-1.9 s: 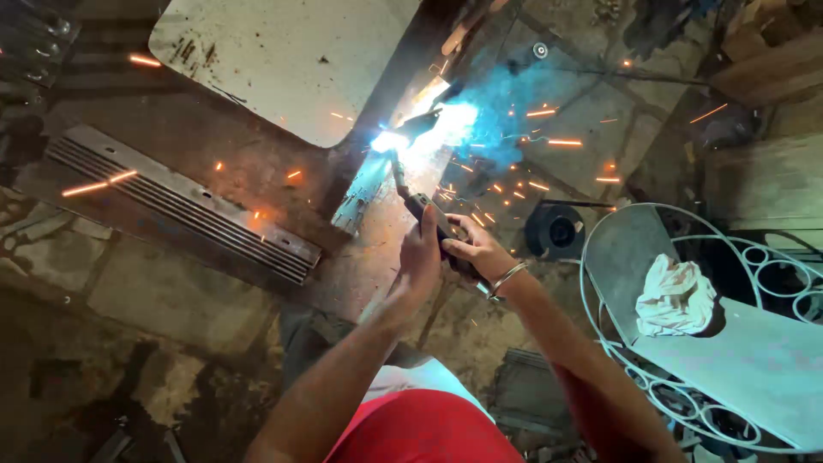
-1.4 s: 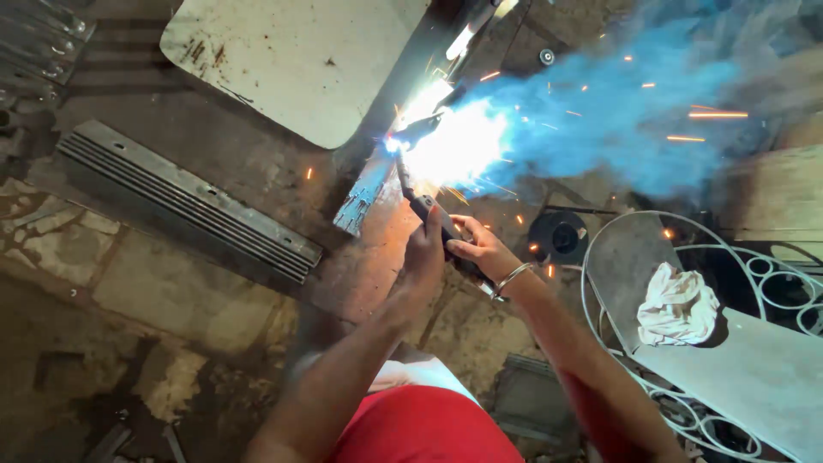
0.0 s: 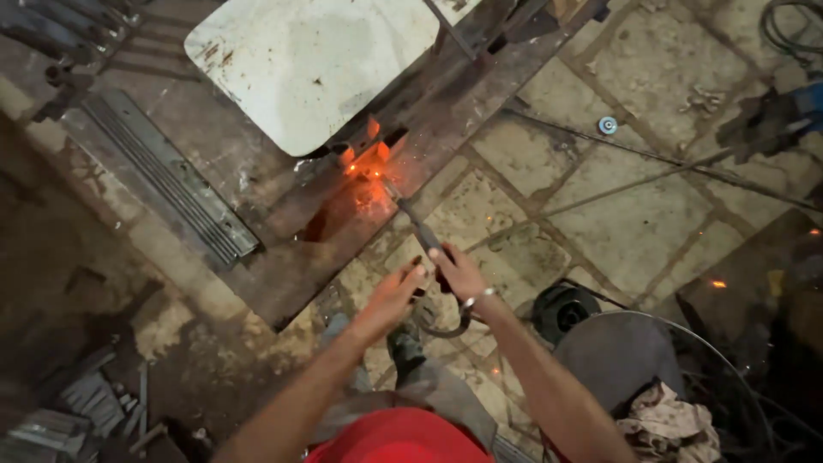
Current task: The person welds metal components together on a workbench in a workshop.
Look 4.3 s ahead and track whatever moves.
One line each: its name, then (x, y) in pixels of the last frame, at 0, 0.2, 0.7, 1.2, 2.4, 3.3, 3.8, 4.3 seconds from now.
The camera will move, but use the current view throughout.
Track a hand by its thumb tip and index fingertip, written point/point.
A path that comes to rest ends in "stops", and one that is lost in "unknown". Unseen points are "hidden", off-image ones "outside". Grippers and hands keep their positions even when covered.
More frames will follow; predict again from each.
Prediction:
black welding torch: (423, 235) (426, 218) (423, 199) (421, 193) (425, 199) (433, 209) (432, 215) (425, 214)
steel bracket with two rods: hidden hidden (335, 156) (358, 137) (366, 137) hidden hidden hidden
left hand: (421, 270)/(417, 258) (371, 285)/(370, 277) (347, 164)/(306, 137) (357, 156)/(337, 149) (354, 154)/(334, 147) (358, 156)/(346, 147) (352, 156)/(337, 147) (359, 154)/(343, 151)
right hand: (433, 250)/(434, 248) (434, 226)/(436, 241) (431, 189)/(427, 208) (427, 190)/(425, 207) (431, 199)/(425, 214) (437, 192)/(430, 215) (429, 198)/(428, 220) (422, 203)/(427, 224)

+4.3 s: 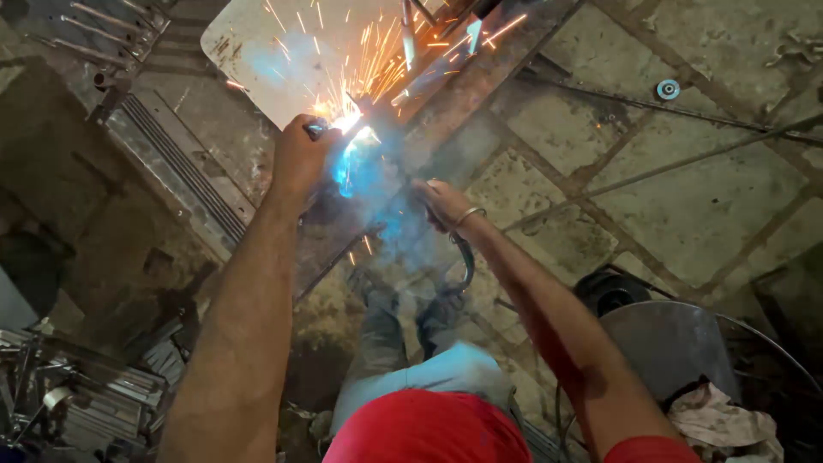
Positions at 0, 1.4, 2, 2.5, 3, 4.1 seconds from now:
black welding torch: (419, 193) (406, 187) stops
right hand: (415, 181)/(423, 203) (407, 191)/(418, 211) (407, 192)/(417, 210) (405, 198)/(418, 215) stops

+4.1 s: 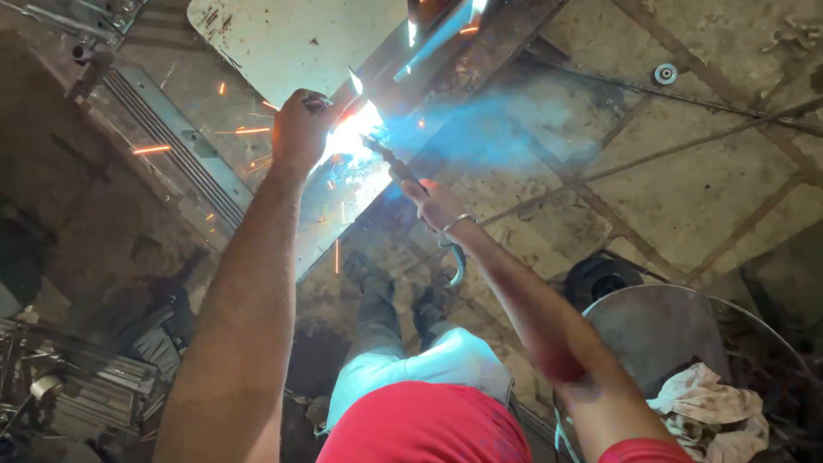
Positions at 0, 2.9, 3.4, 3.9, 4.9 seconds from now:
black welding torch: (404, 175) outside stops

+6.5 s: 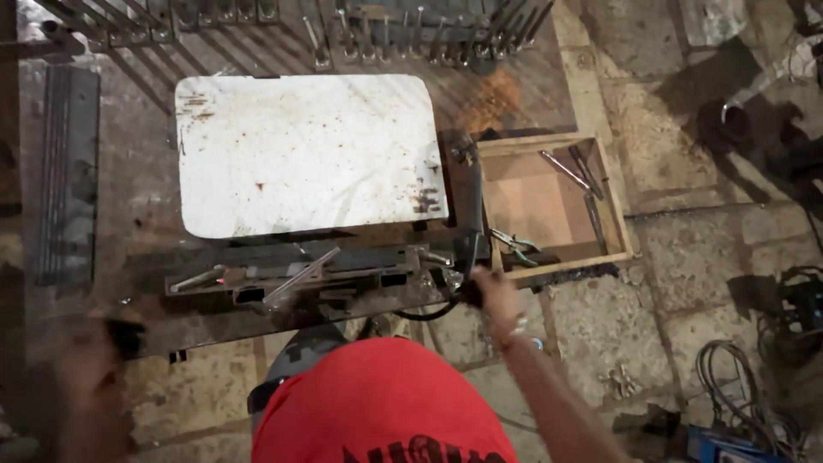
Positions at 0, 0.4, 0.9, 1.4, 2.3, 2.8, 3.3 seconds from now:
steel bracket with two rods: (321, 258) (321, 258) (324, 259) (325, 179) (301, 118) stops
left hand: (94, 315)/(89, 330) (186, 324)/(186, 315) (240, 240)/(243, 234) (283, 173)/(283, 176) (211, 190)/(201, 203) (210, 189)/(205, 195) (213, 194)/(206, 202)
right hand: (475, 270)/(476, 271) (440, 290)/(446, 285) (383, 241)/(388, 217) (342, 171)/(347, 171) (395, 194)/(408, 158) (397, 190)/(407, 160) (411, 155)/(419, 159)

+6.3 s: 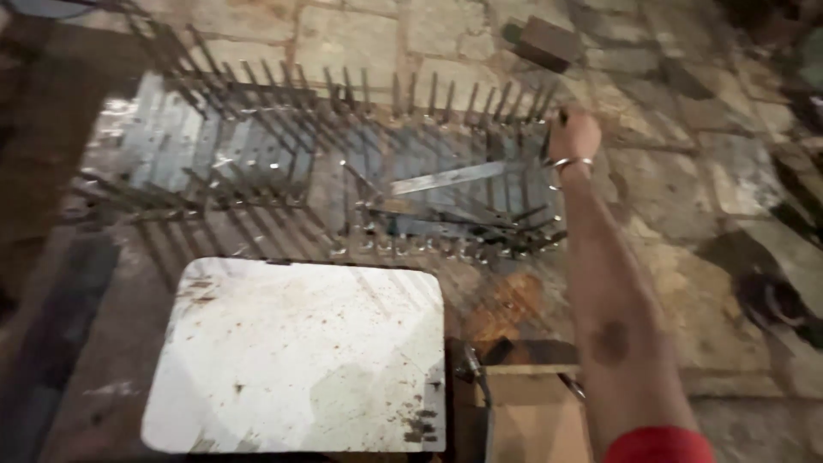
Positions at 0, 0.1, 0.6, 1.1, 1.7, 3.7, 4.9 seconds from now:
steel bracket with two rods: (457, 176) (458, 191) (456, 209) (447, 234) hidden hidden hidden
flat steel bar with holes: (75, 334) (75, 334) (75, 334) (75, 334) (75, 334) hidden outside
right hand: (548, 114)/(555, 115) (560, 151)/(566, 150) (538, 187)/(550, 186) (449, 436)/(454, 416) outside outside outside

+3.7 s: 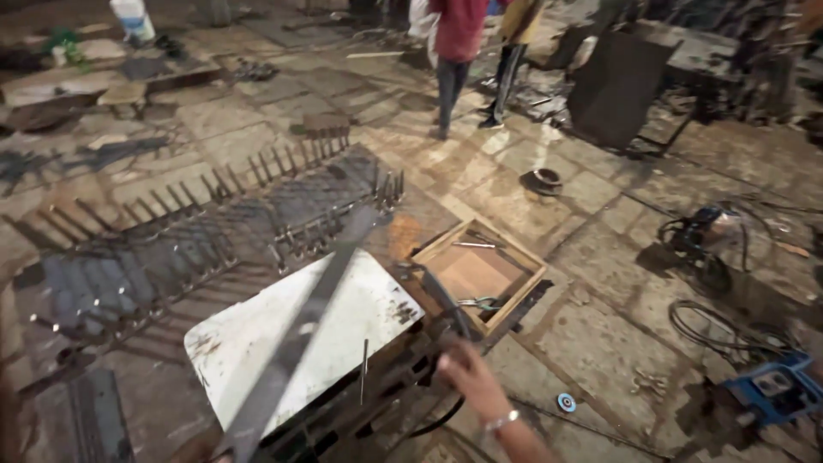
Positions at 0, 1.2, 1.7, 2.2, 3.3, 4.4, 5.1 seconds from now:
flat steel bar with holes: hidden (342, 359) (337, 399) (346, 420) (359, 419) (367, 397) (367, 397)
right hand: (445, 361)/(447, 342) (451, 264)/(439, 266) (417, 318)/(416, 316) (424, 340)/(420, 334) (430, 336)/(427, 336) (417, 307)/(411, 304) outside

